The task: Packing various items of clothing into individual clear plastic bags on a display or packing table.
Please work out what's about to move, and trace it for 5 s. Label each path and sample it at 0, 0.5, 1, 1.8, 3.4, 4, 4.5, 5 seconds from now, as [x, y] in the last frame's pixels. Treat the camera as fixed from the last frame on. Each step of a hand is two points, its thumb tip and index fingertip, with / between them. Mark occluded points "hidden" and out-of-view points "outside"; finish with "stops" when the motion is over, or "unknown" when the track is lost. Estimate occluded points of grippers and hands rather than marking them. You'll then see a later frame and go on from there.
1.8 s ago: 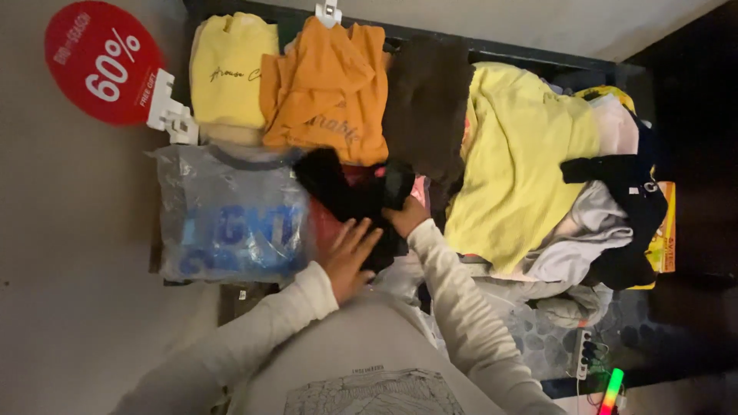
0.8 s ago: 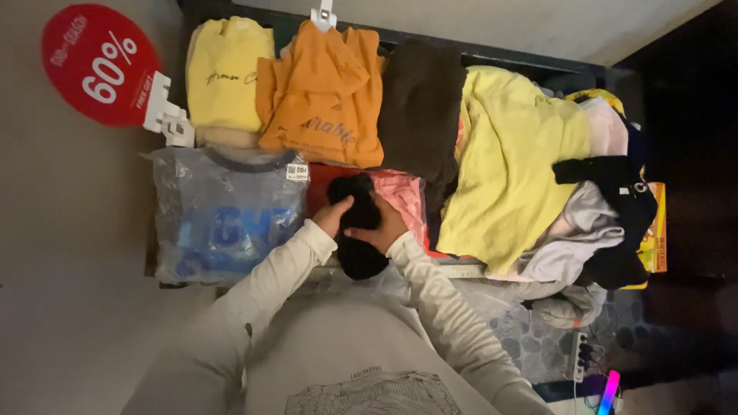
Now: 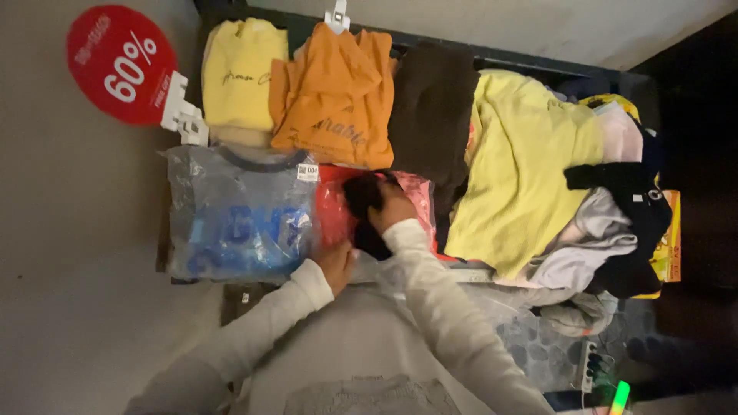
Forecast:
black garment: [368, 214] [401, 273] [370, 290] [377, 237] [361, 204] [357, 200] [361, 203] [349, 197]
clear plastic bag with pink garment: [404, 210] [381, 204] [381, 212] [368, 207] stops
left hand: [357, 254]/[349, 253] [370, 209]/[360, 201] [369, 218]/[354, 213] [362, 234]/[363, 228] [345, 277]/[352, 243] [347, 280]/[359, 251] [347, 294]/[371, 280] [360, 255]/[369, 241]
right hand: [368, 208]/[376, 182] [403, 259]/[406, 226] [363, 279]/[364, 236] [373, 239]/[386, 236] [355, 204]/[381, 208] [374, 221]/[388, 213] [376, 209]/[385, 193] [354, 249]/[351, 214]

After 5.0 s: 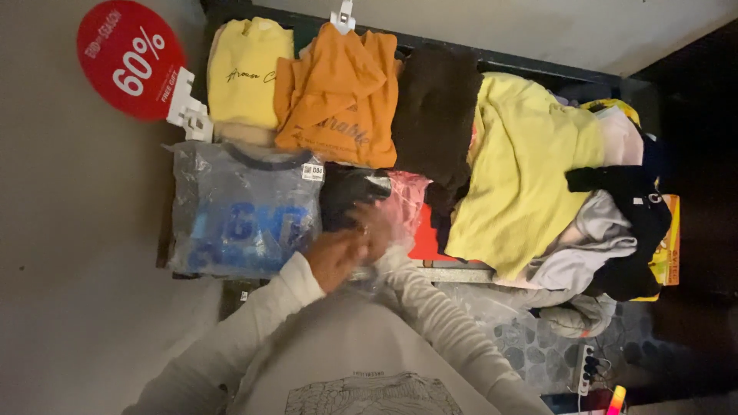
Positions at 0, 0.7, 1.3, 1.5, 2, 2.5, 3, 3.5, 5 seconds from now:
black garment: [352, 198] [358, 203] [356, 203] [355, 201] [355, 205] [358, 203] [356, 203] [396, 225] [397, 206]
clear plastic bag with pink garment: [378, 213] [383, 212] [381, 212] [382, 210] [383, 213] [383, 214] [381, 213] [413, 223] [375, 208]
left hand: [363, 257]/[371, 243] [363, 238]/[370, 213] [363, 246]/[361, 201] [372, 248]/[373, 200] [376, 245]/[372, 204] [376, 271]/[371, 218] [372, 258]/[368, 215] [389, 218]/[406, 196] [360, 249]/[358, 247]
right hand: [356, 251]/[353, 215] [387, 235]/[386, 205] [361, 222]/[382, 203] [365, 234]/[379, 207] [395, 294]/[402, 262] [393, 255]/[392, 241] [401, 226]/[413, 221] [418, 224]/[419, 209] [388, 265]/[386, 253]

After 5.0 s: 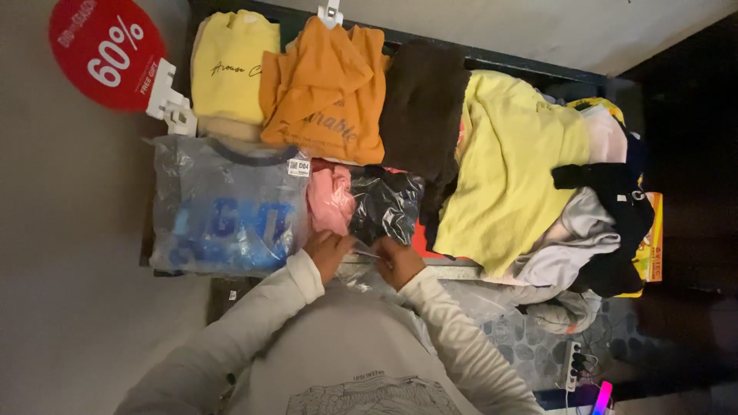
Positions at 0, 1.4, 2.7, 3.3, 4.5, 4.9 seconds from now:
left hand: [348, 249]/[347, 246] [335, 264]/[335, 260] [332, 226]/[335, 235] [340, 256]/[327, 236] [332, 216]/[330, 212] [322, 194]/[322, 193]
right hand: [377, 264]/[374, 252] [405, 261]/[389, 253] [403, 240]/[401, 232] [405, 213]/[403, 208] [393, 211]/[405, 208] [398, 208]/[414, 214]

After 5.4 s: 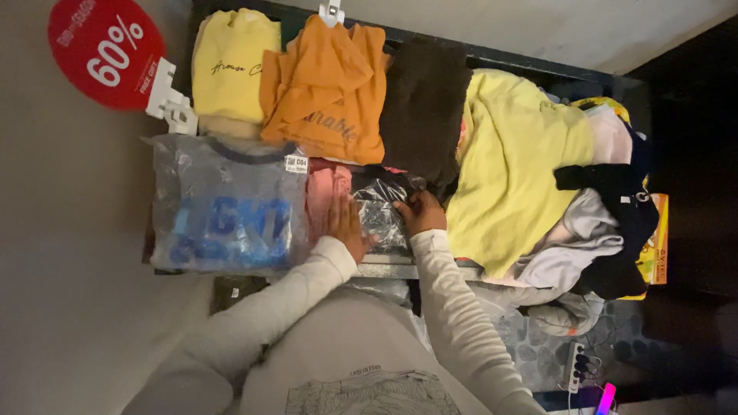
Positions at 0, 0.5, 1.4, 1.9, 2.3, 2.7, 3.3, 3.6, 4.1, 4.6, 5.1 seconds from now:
black garment: [384, 207] [382, 209] [383, 206] [382, 206] [382, 208] [385, 213] [389, 213] [394, 202] [356, 220] [350, 221] [348, 219]
clear plastic bag with pink garment: [364, 207] [363, 209] [362, 205] [362, 205] [363, 207] [363, 211] [365, 211] [391, 209] [370, 221] stops
left hand: [376, 231]/[353, 200] [368, 230]/[346, 197] [358, 214]/[349, 184] [356, 214]/[348, 187] [358, 215]/[348, 187] [361, 216]/[353, 187] [366, 214]/[366, 196] [396, 199]/[389, 183] [339, 211]/[313, 196] [367, 235]/[349, 196] [365, 234]/[348, 197]
right hand: [392, 205]/[413, 204] [374, 221]/[377, 201] [363, 219]/[370, 191] [364, 218]/[370, 193] [375, 222]/[372, 192] [404, 234]/[414, 221] [400, 226]/[405, 223] [376, 249]/[390, 234] [372, 238]/[395, 212] [364, 235]/[372, 206] [363, 234]/[369, 208]

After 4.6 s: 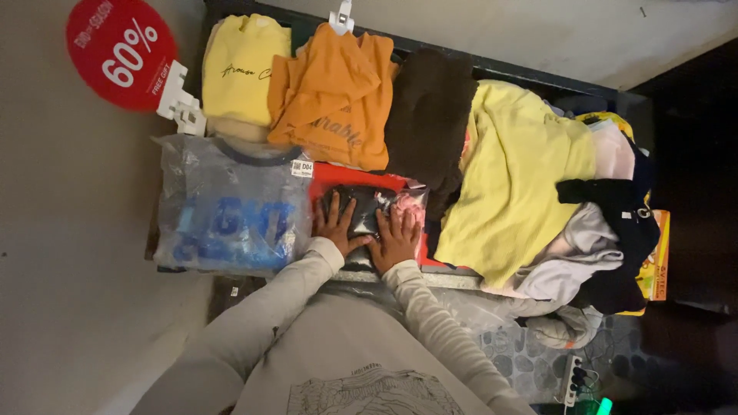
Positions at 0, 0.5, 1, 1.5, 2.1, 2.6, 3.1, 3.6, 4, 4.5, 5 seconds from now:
black garment: [354, 225] [353, 223] [353, 226] [370, 224] [279, 197] [228, 202] [239, 206] stops
clear plastic bag with pink garment: [370, 226] [369, 225] [369, 228] [382, 232] [301, 201] [254, 206] [258, 208] [259, 211] [257, 213] [261, 208] [263, 209]
left hand: [370, 240]/[354, 200] [369, 238]/[353, 201] [364, 239]/[353, 202] [365, 232]/[364, 203] [273, 214]/[254, 166] [221, 230]/[179, 166] [250, 220]/[219, 168] [256, 215]/[227, 169] [229, 198]/[225, 170] [237, 193]/[212, 159] [210, 177]/[203, 152]
right hand: [367, 239]/[377, 211] [366, 239]/[373, 213] [384, 235]/[379, 213] [407, 233]/[415, 236] [326, 218]/[342, 187] [276, 230]/[290, 190] [250, 247]/[254, 200] [255, 244]/[257, 200] [254, 243]/[258, 200] [253, 239]/[258, 198] [265, 238]/[266, 196]

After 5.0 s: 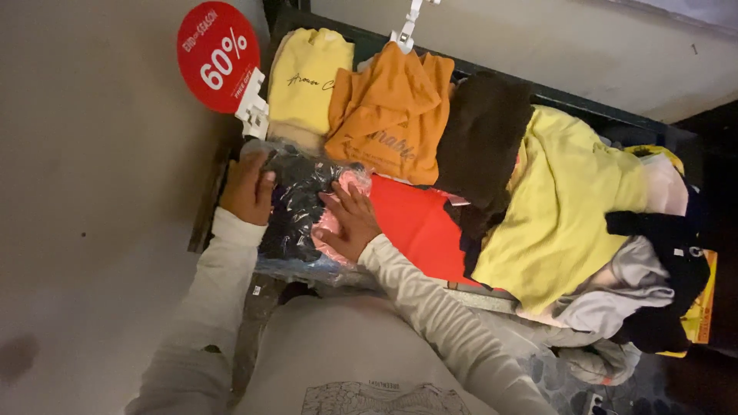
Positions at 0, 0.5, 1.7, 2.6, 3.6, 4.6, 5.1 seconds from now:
clear plastic bag with pink garment: [309, 210] [308, 202] [310, 194] [315, 202] [305, 216] stops
empty clear plastic bag: hidden hidden hidden hidden [378, 292] [419, 246] [398, 236]
left hand: [275, 175]/[271, 151] [294, 183]/[271, 155] [312, 200]/[299, 163] [319, 199]/[307, 169] [363, 304]/[368, 273] [404, 209]/[395, 175] [400, 226]/[405, 216]
right hand: [316, 239]/[320, 198] [306, 257]/[319, 198] [319, 237]/[333, 191] [373, 296]/[378, 293] [393, 295]/[385, 290] [476, 228]/[471, 221] [447, 269]/[440, 258]

